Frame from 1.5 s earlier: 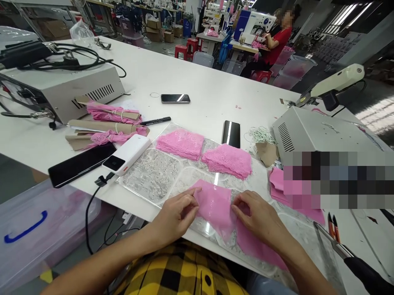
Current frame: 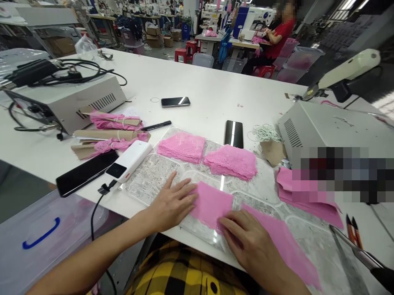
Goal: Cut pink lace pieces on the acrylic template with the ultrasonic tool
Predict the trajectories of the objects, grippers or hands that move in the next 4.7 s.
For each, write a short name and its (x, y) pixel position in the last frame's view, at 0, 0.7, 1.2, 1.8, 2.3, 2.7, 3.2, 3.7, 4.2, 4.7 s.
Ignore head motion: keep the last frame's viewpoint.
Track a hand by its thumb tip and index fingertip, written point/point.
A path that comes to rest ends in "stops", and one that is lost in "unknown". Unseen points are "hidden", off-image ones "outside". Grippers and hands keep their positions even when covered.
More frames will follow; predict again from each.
black-handled ultrasonic cutting tool: (384, 279) (384, 279) (384, 279) (384, 279) (384, 279) outside hidden hidden hidden hidden
left hand: (194, 204)/(200, 197) (260, 249)/(271, 239) (293, 289)/(307, 263) outside/(315, 264) outside/(308, 263) outside/(310, 264) outside/(310, 265) stops
right hand: (227, 226)/(217, 223) (325, 276)/(318, 265) (331, 289)/(326, 274) (334, 290)/(333, 277) (341, 294)/(335, 283) unknown

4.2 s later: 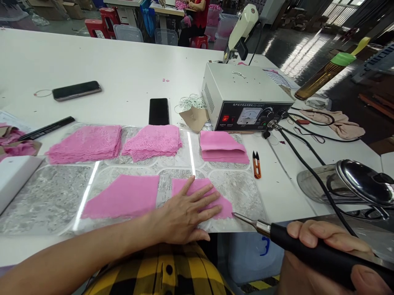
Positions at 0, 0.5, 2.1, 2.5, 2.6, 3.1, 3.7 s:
black-handled ultrasonic cutting tool: (328, 259) (328, 259) hidden hidden hidden (233, 240) (230, 237)
left hand: (213, 242)/(223, 208) (212, 243)/(222, 207) (160, 222)/(181, 213) (161, 224)/(181, 214) (160, 223)/(181, 215) (160, 223)/(180, 216) (161, 224)/(179, 218)
right hand: (354, 266)/(329, 245) (379, 276)/(340, 251) unknown

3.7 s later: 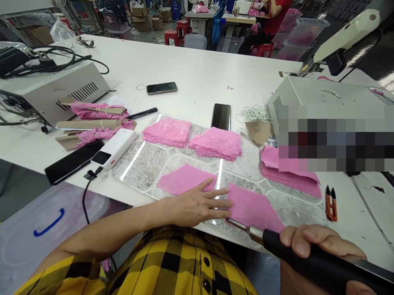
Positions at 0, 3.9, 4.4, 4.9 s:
black-handled ultrasonic cutting tool: (323, 265) hidden (205, 190) (188, 186)
left hand: (214, 215)/(231, 218) (152, 184)/(167, 185) (154, 183)/(165, 188) (151, 182)/(165, 188)

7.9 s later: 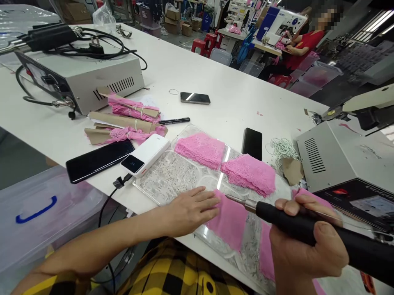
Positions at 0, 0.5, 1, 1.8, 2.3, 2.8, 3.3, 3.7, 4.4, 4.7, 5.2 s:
black-handled ultrasonic cutting tool: (311, 231) (345, 250) (372, 268) (368, 265) (367, 264) (365, 263) (353, 258) (329, 243) (293, 217) (290, 215) (283, 218)
left hand: (208, 215)/(220, 210) (221, 221)/(227, 212) (244, 247)/(247, 223) (242, 246)/(252, 228) (243, 249)/(252, 227) (243, 249)/(251, 227) (244, 252)/(251, 228) (228, 234)/(236, 218) (190, 218)/(199, 211) (188, 219)/(197, 211) (187, 221)/(196, 212)
right hand: (317, 227)/(306, 210) (350, 246)/(333, 223) (378, 263)/(363, 240) (367, 256)/(354, 234) (363, 253)/(349, 232) (362, 254)/(349, 233) (350, 252)/(342, 239) (342, 241)/(332, 227) (286, 204)/(281, 195) (283, 203)/(281, 199) (278, 207)/(274, 198)

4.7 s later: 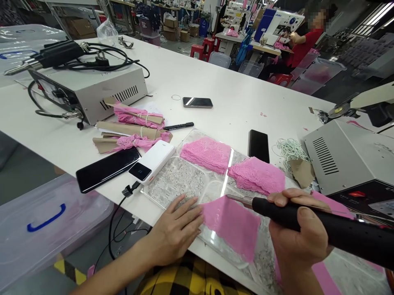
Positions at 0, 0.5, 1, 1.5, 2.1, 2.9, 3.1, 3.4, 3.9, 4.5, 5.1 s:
black-handled ultrasonic cutting tool: (308, 224) (300, 227) (293, 225) (282, 227) (276, 230) (341, 245) (386, 269) (376, 269) (344, 249) (366, 261) (378, 273)
left hand: (197, 227)/(207, 218) (197, 229)/(206, 220) (198, 231)/(205, 221) (197, 234)/(204, 222) (196, 235)/(202, 223) (200, 231)/(213, 224) (222, 233)/(233, 224) (238, 241)/(243, 221) (239, 245)/(242, 222) (247, 254)/(251, 229) (279, 284)/(280, 249)
right hand: (298, 210)/(296, 206) (294, 215)/(289, 205) (290, 216)/(285, 207) (279, 216)/(275, 209) (269, 219)/(264, 208) (337, 235)/(325, 218) (387, 260)/(370, 243) (377, 261)/(363, 241) (338, 236)/(330, 223) (366, 253)/(356, 237) (390, 275)/(379, 254)

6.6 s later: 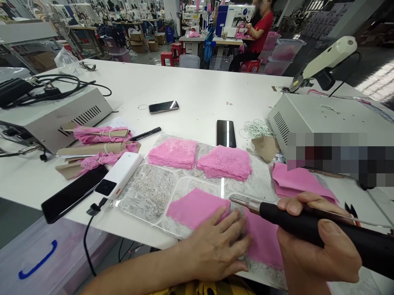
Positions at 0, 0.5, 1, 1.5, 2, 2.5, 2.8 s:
black-handled ultrasonic cutting tool: (316, 231) (323, 250) (321, 253) (322, 256) (319, 266) (375, 271) (373, 263)
left hand: (250, 269)/(251, 236) (224, 255)/(228, 239) (226, 259)/(229, 242) (223, 262)/(228, 246) (223, 263)/(229, 247) (251, 265)/(252, 250) (269, 269)/(267, 243)
right hand: (315, 224)/(308, 210) (330, 246)/(316, 229) (323, 246)/(309, 230) (322, 247)/(311, 236) (319, 254)/(306, 243) (387, 266)/(368, 248) (372, 255)/(356, 236)

